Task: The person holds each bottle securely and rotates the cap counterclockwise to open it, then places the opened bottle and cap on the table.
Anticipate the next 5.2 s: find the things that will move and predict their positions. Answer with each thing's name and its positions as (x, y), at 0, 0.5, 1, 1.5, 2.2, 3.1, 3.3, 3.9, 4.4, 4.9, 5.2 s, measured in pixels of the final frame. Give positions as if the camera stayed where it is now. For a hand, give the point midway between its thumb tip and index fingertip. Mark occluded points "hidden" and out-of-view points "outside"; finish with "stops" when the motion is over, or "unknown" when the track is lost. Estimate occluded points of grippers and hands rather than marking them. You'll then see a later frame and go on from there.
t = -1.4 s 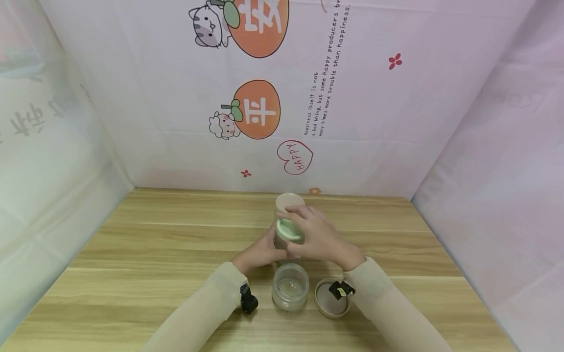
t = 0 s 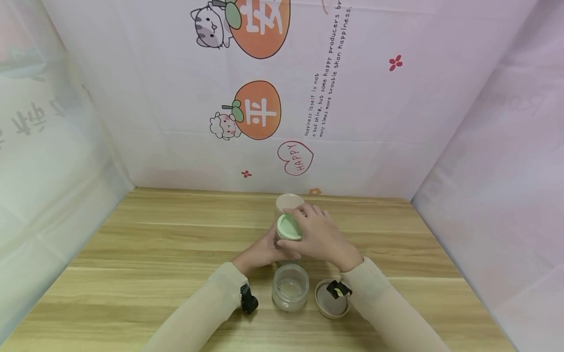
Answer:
light green jar lid: (292, 227) (292, 227) (292, 227) (293, 225) (296, 223) (313, 222) (318, 222) (328, 223) (331, 231) (330, 242) (329, 246)
right hand: (286, 227) (287, 226) (287, 226) (289, 225) (293, 222) (309, 219) (314, 220) (325, 223) (330, 230) (330, 238) (331, 243)

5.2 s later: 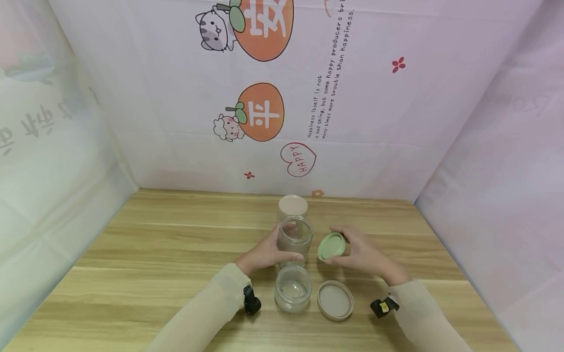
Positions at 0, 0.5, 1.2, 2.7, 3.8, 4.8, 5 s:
light green jar lid: (331, 247) (329, 254) (328, 259) stops
right hand: (334, 244) (332, 249) (331, 254) stops

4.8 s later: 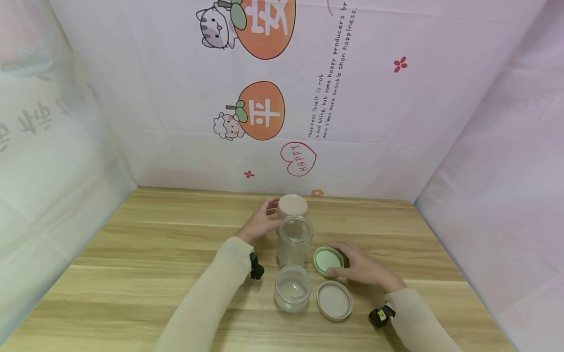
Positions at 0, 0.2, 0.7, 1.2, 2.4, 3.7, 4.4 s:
left hand: (289, 209) (294, 210) (301, 212) (302, 212) (295, 210) stops
right hand: (332, 256) (332, 256) (333, 252) (332, 225) (292, 204) stops

